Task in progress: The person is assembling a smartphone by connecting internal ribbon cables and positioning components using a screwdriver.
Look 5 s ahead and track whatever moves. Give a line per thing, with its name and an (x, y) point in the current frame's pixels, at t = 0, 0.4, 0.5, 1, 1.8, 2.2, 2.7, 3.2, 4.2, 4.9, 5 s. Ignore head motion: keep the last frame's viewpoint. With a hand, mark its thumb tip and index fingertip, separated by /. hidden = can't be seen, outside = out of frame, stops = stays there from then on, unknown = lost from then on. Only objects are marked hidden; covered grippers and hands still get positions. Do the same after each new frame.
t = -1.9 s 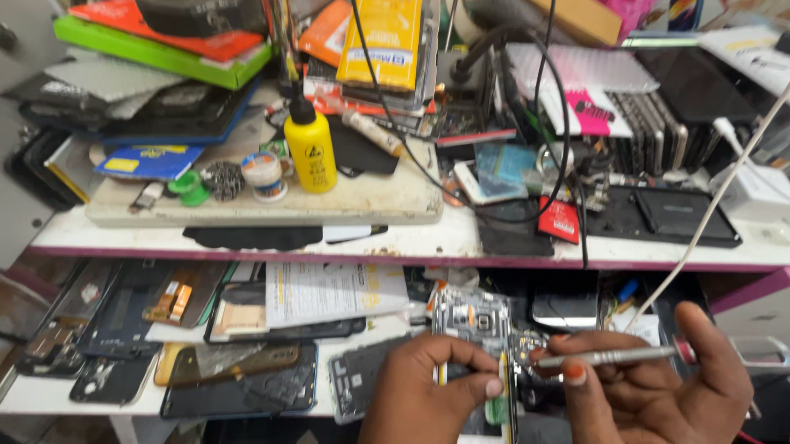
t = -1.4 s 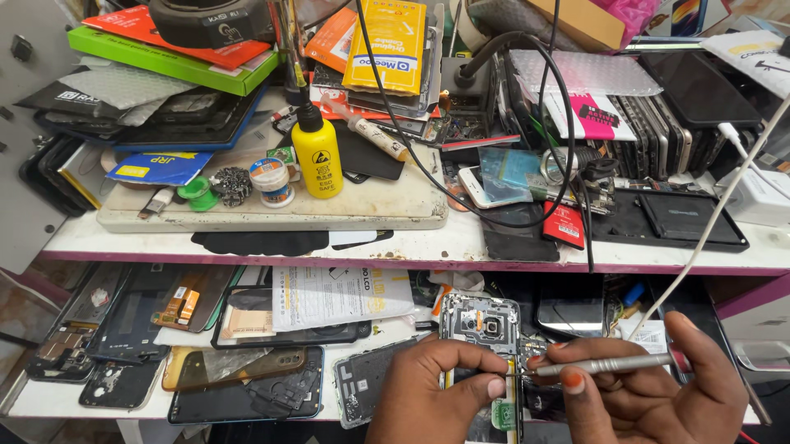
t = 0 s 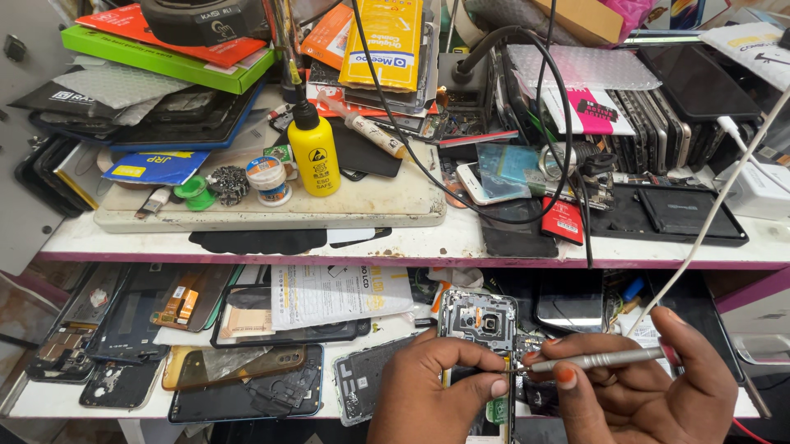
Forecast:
silver precision screwdriver: (592, 360) (591, 360) (588, 360) (617, 355) (595, 330) (597, 336) (592, 327) (585, 323) (591, 349) (583, 349) (583, 348)
left hand: (502, 387)/(495, 365) (503, 386)/(495, 366) (504, 385)/(497, 367) (490, 361)/(490, 353) (509, 391)/(508, 383) (508, 396)/(507, 386) (507, 399)/(504, 386) (510, 402)/(504, 383) (505, 378)/(498, 359) stops
right hand: (572, 357)/(659, 310) (569, 355)/(656, 309) (567, 356)/(654, 310) (591, 350)/(689, 313) (581, 341)/(656, 297) (574, 334)/(625, 302) (576, 328)/(619, 296) (573, 331)/(607, 293) (572, 348)/(649, 296) (561, 347)/(640, 298) (559, 348)/(639, 296)

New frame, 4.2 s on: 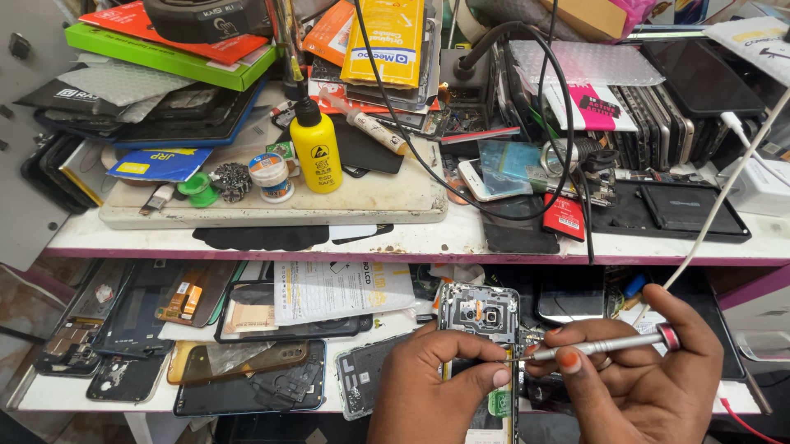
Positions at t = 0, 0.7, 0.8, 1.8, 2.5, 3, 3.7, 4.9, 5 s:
opened smartphone with exposed battery: (479, 376) (479, 375) (479, 375) (482, 377) (486, 388) (484, 392) stops
silver precision screwdriver: (592, 348) (585, 347) (585, 346) (612, 348) (617, 344) (594, 337) (589, 329) (579, 330) (579, 327)
left hand: (506, 377)/(499, 357) (507, 376)/(498, 358) (506, 376)/(498, 358) (517, 391)/(504, 376) (524, 410)/(505, 398) (521, 413)/(505, 398) (518, 421)/(504, 402) (519, 421)/(505, 403) (516, 415)/(500, 401)
right hand: (573, 346)/(652, 295) (562, 345)/(643, 296) (561, 347)/(642, 295) (584, 345)/(693, 297) (586, 340)/(683, 307) (567, 343)/(640, 296) (572, 325)/(610, 295) (563, 332)/(593, 291) (569, 329)/(604, 287)

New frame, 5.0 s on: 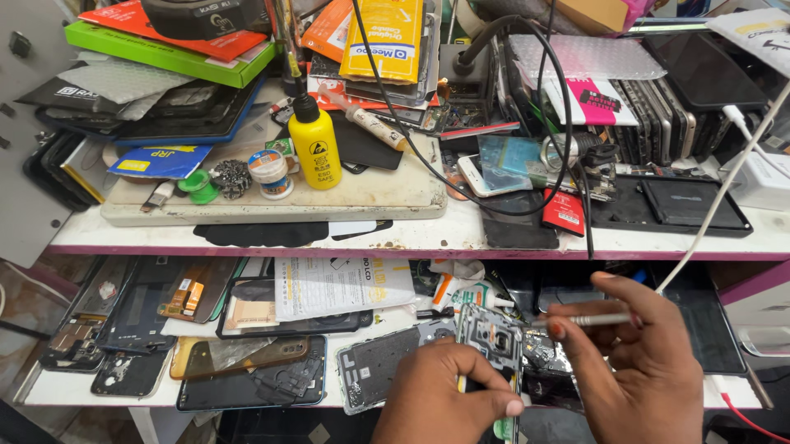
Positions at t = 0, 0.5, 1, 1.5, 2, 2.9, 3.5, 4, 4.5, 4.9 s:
opened smartphone with exposed battery: (483, 391) (335, 315) (325, 311) (330, 310) (331, 311) (331, 314) (381, 330) (477, 367) (472, 368) (469, 367)
silver precision screwdriver: (580, 321) (486, 352) (467, 366) (464, 372) (458, 373) (447, 379) (553, 321) (580, 320) (573, 327) (574, 326)
left hand: (516, 408)/(500, 394) (302, 273)/(318, 278) (282, 272)/(302, 277) (283, 270)/(310, 277) (284, 272)/(310, 277) (286, 275)/(311, 279) (364, 288)/(375, 289) (494, 344)/(492, 323) (494, 343)/(490, 330) (487, 342)/(487, 332)
right hand: (570, 322)/(605, 281) (490, 363)/(496, 333) (464, 375)/(459, 355) (464, 378)/(459, 360) (457, 380)/(454, 360) (448, 386)/(445, 369) (563, 323)/(579, 303) (600, 317)/(617, 291) (584, 327)/(602, 299) (588, 325)/(608, 299)

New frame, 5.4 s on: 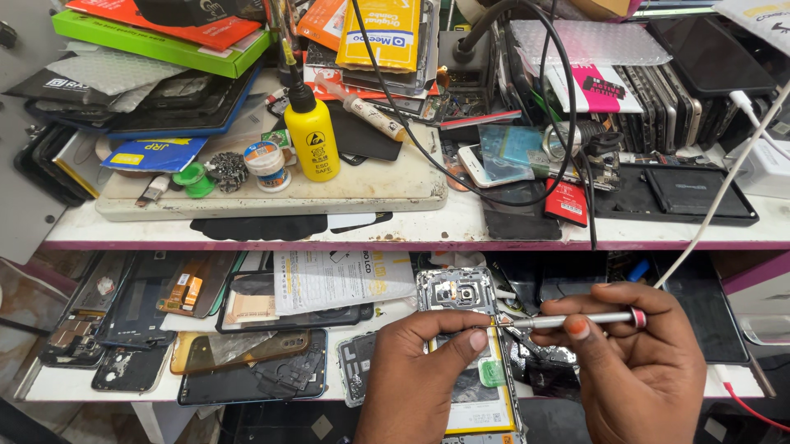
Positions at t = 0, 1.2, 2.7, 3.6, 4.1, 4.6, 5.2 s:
opened smartphone with exposed battery: (468, 363) (464, 364) (461, 355) (437, 343) (430, 344) stops
silver precision screwdriver: (570, 321) (571, 318) (589, 317) (530, 367) (512, 367) (515, 374) (503, 379)
left hand: (486, 338)/(491, 326) (482, 335)/(484, 326) (469, 328)/(472, 322) (430, 308)/(441, 304) stops
right hand: (582, 320)/(601, 291) (581, 323)/(605, 287) (587, 321)/(633, 273) (520, 377)/(556, 317) (511, 382)/(517, 334) (500, 389)/(510, 340) (491, 397)/(493, 348)

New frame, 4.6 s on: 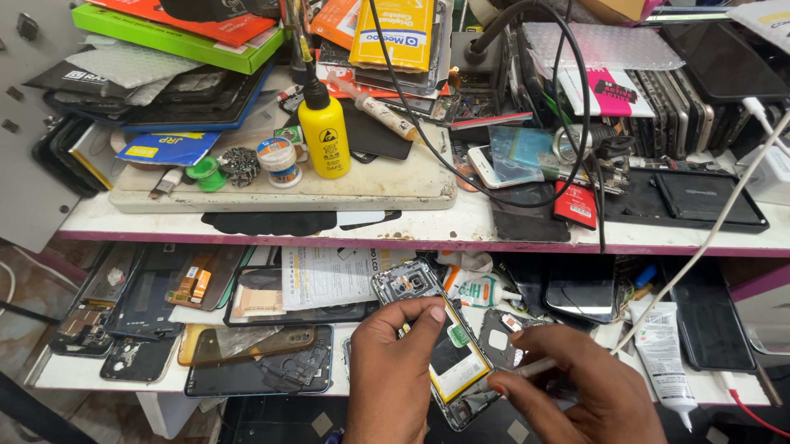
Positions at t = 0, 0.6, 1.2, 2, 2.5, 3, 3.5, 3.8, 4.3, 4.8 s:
opened smartphone with exposed battery: (439, 343) (438, 343) (471, 350) (469, 346) (467, 348) (469, 349) (471, 351) (457, 345) (448, 341) (448, 342)
silver precision screwdriver: (521, 372) (510, 376) (596, 324) (578, 330) (575, 330) (580, 330) (583, 329) (594, 329) (568, 342) (559, 342)
left hand: (438, 309)/(447, 306) (438, 309)/(446, 304) (485, 338)/(487, 326) (491, 344)/(486, 328) (486, 343)/(484, 329) (489, 341)/(489, 322) (492, 345)/(492, 324) (469, 323)/(469, 312) (453, 308)/(456, 300) (451, 309)/(456, 302)
right hand: (506, 387)/(517, 339) (497, 394)/(501, 346) (580, 327)/(641, 282) (563, 335)/(623, 289) (558, 335)/(615, 288) (564, 331)/(625, 287) (564, 333)/(626, 286) (575, 328)/(639, 284) (547, 344)/(591, 284) (540, 352)/(576, 283)

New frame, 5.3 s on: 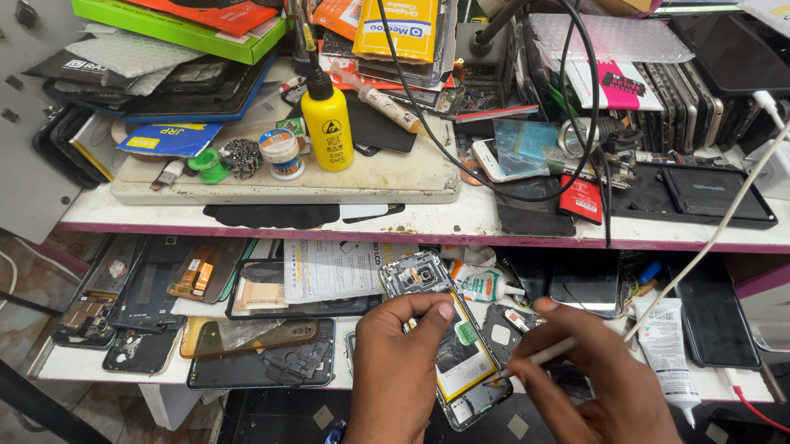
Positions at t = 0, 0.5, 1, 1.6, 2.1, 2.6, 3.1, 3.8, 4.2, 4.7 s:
opened smartphone with exposed battery: (447, 340) (441, 339) (440, 343) (440, 342) (439, 344) (466, 351) (470, 351) (472, 351) (468, 336) (462, 331)
silver precision screwdriver: (543, 356) (534, 361) (533, 357) (532, 357) (522, 359) (590, 315) (578, 323) (574, 321) (610, 328) (567, 356)
left hand: (450, 307)/(457, 303) (442, 306)/(450, 304) (444, 308)/(452, 305) (441, 307)/(452, 305) (440, 309)/(450, 306) (483, 332)/(484, 325) (490, 342)/(492, 333) (493, 344)/(493, 331) (473, 349)/(468, 287) (462, 341)/(458, 285)
right hand: (517, 368)/(542, 300) (532, 376)/(535, 347) (519, 375)/(529, 346) (508, 366)/(522, 332) (503, 377)/(510, 330) (582, 317)/(618, 271) (571, 323)/(608, 279) (560, 327)/(600, 281) (604, 328)/(667, 274) (559, 360)/(607, 286)

